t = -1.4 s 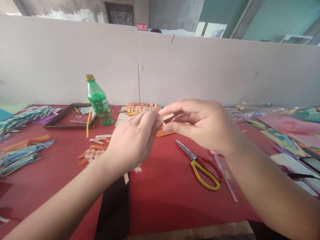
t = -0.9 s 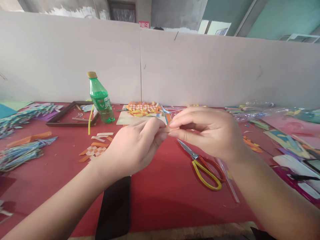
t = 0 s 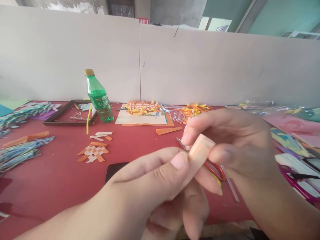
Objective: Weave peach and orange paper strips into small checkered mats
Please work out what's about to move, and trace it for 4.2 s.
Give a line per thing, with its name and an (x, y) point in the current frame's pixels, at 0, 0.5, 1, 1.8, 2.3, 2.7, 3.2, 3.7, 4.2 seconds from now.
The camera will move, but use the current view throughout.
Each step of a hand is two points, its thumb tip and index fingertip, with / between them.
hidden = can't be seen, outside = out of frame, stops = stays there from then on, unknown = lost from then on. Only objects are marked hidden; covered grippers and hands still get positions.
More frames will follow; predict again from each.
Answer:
bundle of peach and orange paper strips: (197, 156) (142, 189) (143, 186) (143, 186) (143, 187) (143, 187) (141, 186) (141, 181) (141, 181)
left hand: (189, 146)/(210, 184) (159, 153)/(166, 159) (161, 153)/(158, 156) (162, 156)/(157, 156) (160, 155)/(157, 156) (160, 154)/(157, 155) (161, 153)/(157, 156) (157, 148)/(154, 149) (158, 148)/(156, 151)
right hand: (212, 153)/(192, 126) (160, 147)/(160, 143) (163, 154)/(165, 153) (162, 158)/(162, 153) (162, 157)/(162, 154) (163, 156)/(163, 152) (164, 157)/(162, 154) (162, 165)/(159, 143) (164, 163)/(160, 143)

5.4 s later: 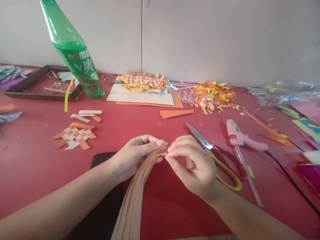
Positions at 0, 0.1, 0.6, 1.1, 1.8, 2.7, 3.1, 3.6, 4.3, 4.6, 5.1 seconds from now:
bundle of peach and orange paper strips: (137, 187) (137, 187) (137, 188) (137, 188) (138, 188) (137, 188) (139, 190) (135, 200) (153, 178) (163, 164) (155, 158)
left hand: (167, 142)/(162, 146) (168, 143)/(161, 147) (168, 145)/(161, 149) (168, 144)/(161, 148) (169, 144)/(162, 148) (169, 143)/(162, 148) (170, 144)/(162, 152) (169, 146)/(166, 161) (175, 155)/(168, 170) (172, 165)/(163, 180) (153, 170)/(143, 186)
right hand: (169, 154)/(169, 158) (170, 152)/(169, 156) (169, 148)/(168, 148) (171, 148)/(172, 151) (171, 146)/(166, 143) (172, 147)/(165, 142) (169, 148)/(164, 149) (168, 144)/(165, 148) (189, 123)/(188, 125) (198, 118)/(197, 119) (201, 118)/(200, 117)

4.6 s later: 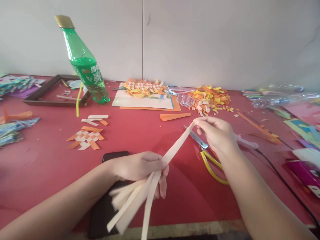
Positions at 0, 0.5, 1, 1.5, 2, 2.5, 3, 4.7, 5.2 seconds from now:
bundle of peach and orange paper strips: (163, 162) (157, 157) (157, 153) (143, 168) (144, 166) (141, 165) (140, 167) (159, 128) (152, 124)
left hand: (172, 161)/(164, 175) (155, 166)/(147, 180) (115, 212)/(109, 226) (192, 134)/(187, 136) (198, 133)/(193, 147) (198, 136)/(189, 149) (194, 138)/(186, 149) (133, 137)/(134, 144) (104, 133)/(111, 138)
right hand: (194, 121)/(193, 122) (197, 120)/(197, 120) (191, 123)/(189, 125) (192, 128)/(191, 133) (191, 131)/(191, 136) (187, 133)/(184, 136) (184, 134)/(183, 138) (205, 114)/(206, 116) (193, 119)/(193, 121)

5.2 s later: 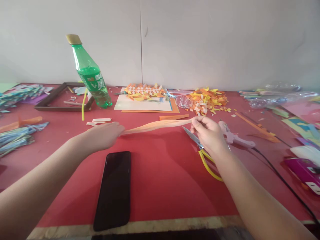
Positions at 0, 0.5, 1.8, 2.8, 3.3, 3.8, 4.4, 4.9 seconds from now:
bundle of peach and orange paper strips: (153, 125) (154, 126) (148, 131) (141, 131) stops
left hand: (108, 135)/(114, 139) (147, 129)/(148, 120) (158, 131)/(161, 132) (124, 127)/(124, 129) (123, 128)/(119, 129) stops
right hand: (191, 120)/(191, 122) (188, 123)/(188, 125) (182, 131)/(177, 131) (182, 133)/(177, 134) (185, 134)/(178, 133) stops

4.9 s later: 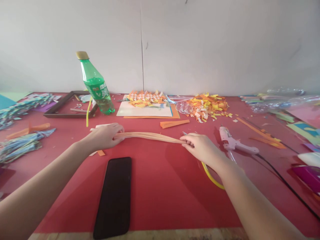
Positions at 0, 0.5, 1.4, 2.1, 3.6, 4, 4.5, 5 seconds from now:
bundle of peach and orange paper strips: (143, 135) (145, 136) (144, 135) (145, 134) (144, 138) (154, 139) (160, 139) (159, 138)
left hand: (124, 136)/(121, 136) (121, 135)/(120, 138) (123, 138)/(122, 138) (121, 138)/(121, 137) (121, 135)/(122, 134) (154, 142)/(157, 133) (159, 138)/(162, 138) (157, 136)/(161, 138)

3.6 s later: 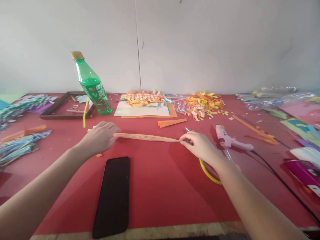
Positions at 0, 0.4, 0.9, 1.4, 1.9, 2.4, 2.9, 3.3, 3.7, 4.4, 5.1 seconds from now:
bundle of peach and orange paper strips: (142, 137) (152, 138) (157, 138) (157, 137) (162, 130) (171, 131) (173, 135) (169, 122) (156, 135) (162, 127) (166, 137)
left hand: (118, 136)/(120, 134) (152, 142)/(155, 132) (157, 137)/(160, 137) (155, 135)/(159, 137) (156, 132)/(160, 133) (154, 140)/(155, 147) (153, 157)/(155, 160) (154, 147)/(157, 147) (157, 146)/(158, 149) (159, 141)/(164, 145) (160, 150)/(166, 156)
right hand: (183, 141)/(181, 143) (183, 141)/(181, 143) (183, 142)/(178, 142) (183, 140)/(180, 138) (193, 127)/(197, 122) (211, 112)/(220, 107) (210, 108)/(216, 104) (205, 110)/(210, 105) (166, 145)/(160, 148) (163, 151)/(159, 153) (173, 144)/(174, 130)

